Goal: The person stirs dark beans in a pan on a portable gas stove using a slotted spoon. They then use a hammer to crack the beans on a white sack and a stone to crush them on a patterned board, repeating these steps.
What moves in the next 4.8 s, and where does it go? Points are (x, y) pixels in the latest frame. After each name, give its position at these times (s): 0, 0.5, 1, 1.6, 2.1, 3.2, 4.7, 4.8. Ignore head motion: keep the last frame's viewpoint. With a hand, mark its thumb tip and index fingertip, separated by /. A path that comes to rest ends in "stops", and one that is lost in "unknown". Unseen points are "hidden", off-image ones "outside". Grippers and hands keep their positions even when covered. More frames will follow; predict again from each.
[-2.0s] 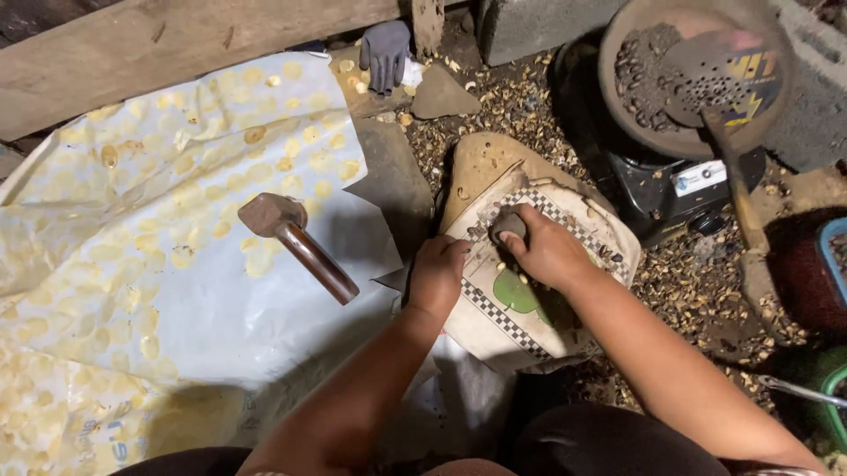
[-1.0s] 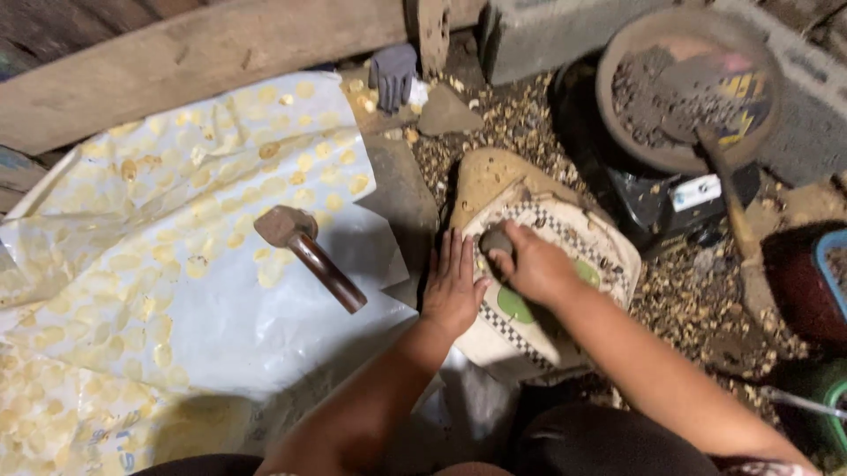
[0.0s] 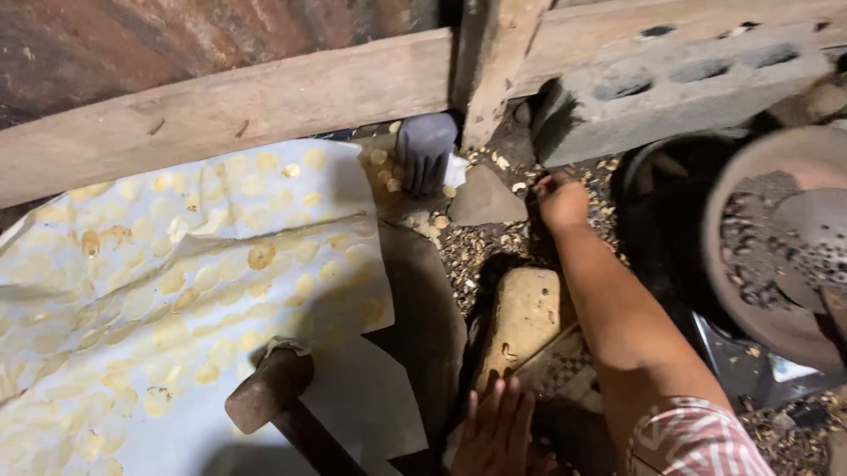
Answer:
rounded grey stone: (588, 428) (588, 428) (588, 428) (588, 428) (604, 409) stops
left hand: (549, 454)/(524, 396) (552, 452)/(525, 389) outside outside outside (529, 432)/(531, 426) (515, 446)/(538, 450) (526, 457)/(543, 459)
right hand: (537, 188)/(541, 188) (550, 194)/(560, 188) outside outside (626, 456)/(634, 410) outside outside outside

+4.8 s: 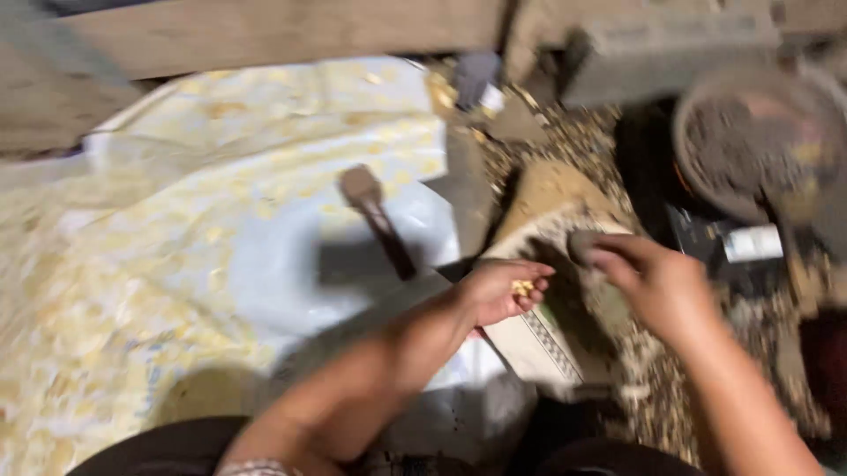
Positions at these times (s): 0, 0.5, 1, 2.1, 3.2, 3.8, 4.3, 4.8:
hammer with brown handle: (377, 219) (377, 219) (432, 256) (436, 208) (393, 229) (379, 245) (377, 244) (325, 246)
handful of pale yellow shelled kernels: (523, 287) (248, 200) (301, 192) (290, 195) (285, 217) (280, 210) (276, 205) (275, 216)
left hand: (527, 261)/(539, 267) (269, 179)/(279, 178) (321, 202)/(326, 193) (305, 202)/(302, 195) (298, 231)/(304, 221) (306, 216)/(299, 191) (299, 212)/(289, 208) (321, 241)/(323, 233)
right hand: (593, 258)/(596, 238) (372, 232)/(399, 208) (418, 263)/(445, 242) (415, 209)/(442, 207) (387, 228)/(416, 217) (366, 251)/(393, 243) (370, 243)/(397, 226) (317, 252)/(336, 240)

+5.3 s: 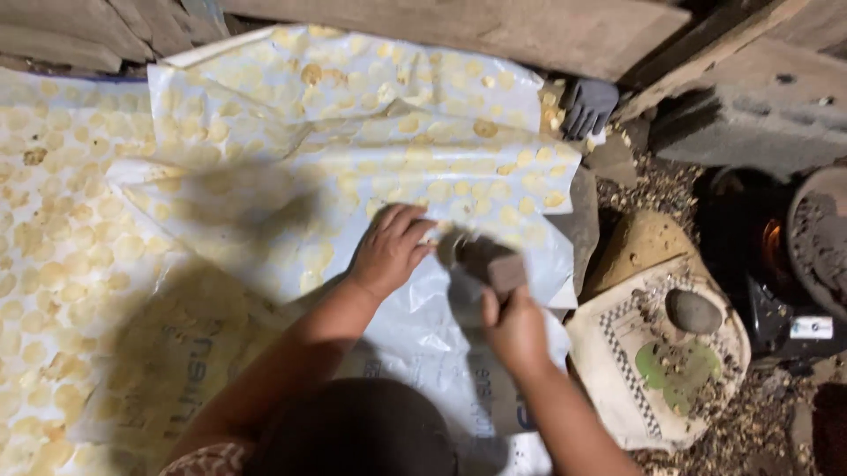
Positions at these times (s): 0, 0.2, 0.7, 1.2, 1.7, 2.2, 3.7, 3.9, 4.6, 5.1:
hammer with brown handle: (500, 287) (504, 268) (501, 274) (443, 237) (433, 242) (460, 231) (407, 232) (416, 201) (370, 205) (449, 330)
left hand: (429, 244)/(430, 223) (432, 248)/(435, 229) (404, 236)/(404, 227) (379, 228)/(377, 214) (375, 235)/(373, 227) (399, 231)/(391, 218) (332, 229)/(330, 222) (347, 227)/(342, 222) (304, 239)/(299, 208) (329, 201)/(319, 175)
right hand: (487, 286)/(515, 280) (487, 274)/(511, 268) (490, 274)/(513, 265) (430, 243)/(459, 226) (431, 243)/(457, 230) (456, 238)/(464, 233) (403, 243)/(426, 228) (413, 215)/(431, 220) (356, 224)/(387, 210) (436, 332)/(457, 314)

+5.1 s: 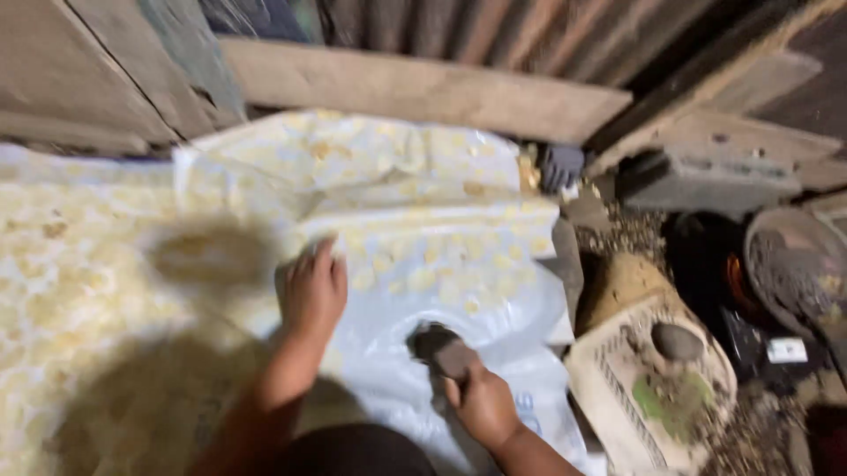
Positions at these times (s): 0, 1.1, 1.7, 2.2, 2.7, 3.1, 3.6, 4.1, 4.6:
hammer with brown handle: (459, 370) (519, 292) (509, 301) (504, 295) stops
slotted metal spoon with wooden handle: (810, 307) (810, 307) (810, 307) (810, 307) outside (795, 296) outside outside outside
white plastic sheet with yellow flattened chips: (377, 291) (386, 277) (412, 231) stops
left hand: (342, 259)/(333, 237) (467, 331)/(456, 279) (304, 268)/(282, 229) unknown
right hand: (445, 375)/(463, 356) (496, 297)/(516, 291) (536, 340)/(521, 362) (801, 362)/(820, 364) outside (804, 340)/(791, 331) outside outside outside

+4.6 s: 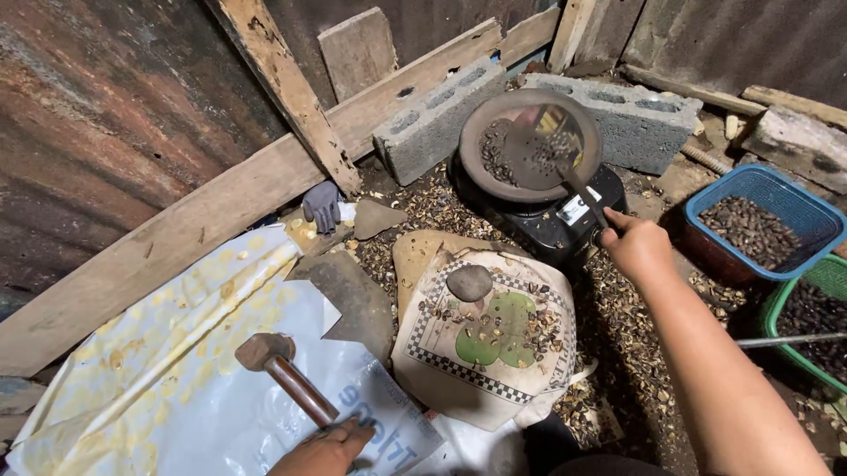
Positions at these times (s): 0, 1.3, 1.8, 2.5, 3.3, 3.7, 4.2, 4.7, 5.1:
rounded grey stone: (468, 283) (524, 268) (613, 236) (498, 358) stops
slotted metal spoon with wooden handle: (566, 173) (541, 180) (541, 180) (541, 179) (569, 174) (563, 185) (544, 194) (545, 205) (531, 251)
cream cloth with checkered border and green apple print: (487, 336) (494, 338) (563, 317) (488, 334) stops
small scoop of dark roasted beans: hidden hidden hidden (512, 165) (540, 157) (543, 159) (522, 170) (519, 188) (481, 240)
left hand: (349, 460)/(369, 428) (442, 333)/(433, 306) (548, 294)/(547, 239) (463, 327)/(468, 320) (465, 325)/(465, 314) (465, 325)/(465, 313) (469, 328)/(464, 313) (474, 332)/(452, 299) (483, 341)/(469, 301)
right hand: (606, 232)/(607, 208) (517, 286)/(519, 242) (613, 253)/(631, 194) (581, 223)/(601, 205) (622, 231)/(618, 216) (630, 234)/(613, 225) (621, 240)/(608, 231) (643, 267)/(631, 247) (639, 310)/(628, 287)

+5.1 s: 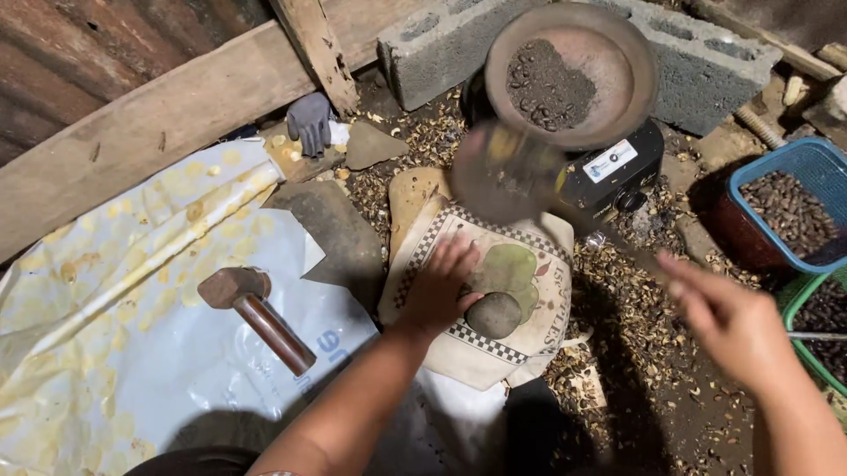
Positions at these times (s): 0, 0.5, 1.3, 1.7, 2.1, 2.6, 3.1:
rounded grey stone: (494, 315) (494, 315) (499, 270) (497, 278) (490, 262) (480, 263) (475, 263)
slotted metal spoon with wooden handle: (553, 205) (580, 111) stops
small scoop of dark roasted beans: (500, 185) (456, 271) (461, 275) (464, 277) (452, 275) (448, 273) (444, 271)
left hand: (481, 296)/(473, 252) (469, 288)/(468, 276) (461, 284)/(464, 270) (474, 280)/(468, 270) (456, 283)/(453, 269) (460, 282)/(454, 269) (448, 279)/(445, 267)
right hand: (668, 288)/(659, 261) (537, 279)/(526, 271) (492, 282)/(497, 253) (489, 289)/(495, 259) (484, 270)/(490, 243) (474, 279)/(475, 251) (469, 277)/(472, 250)

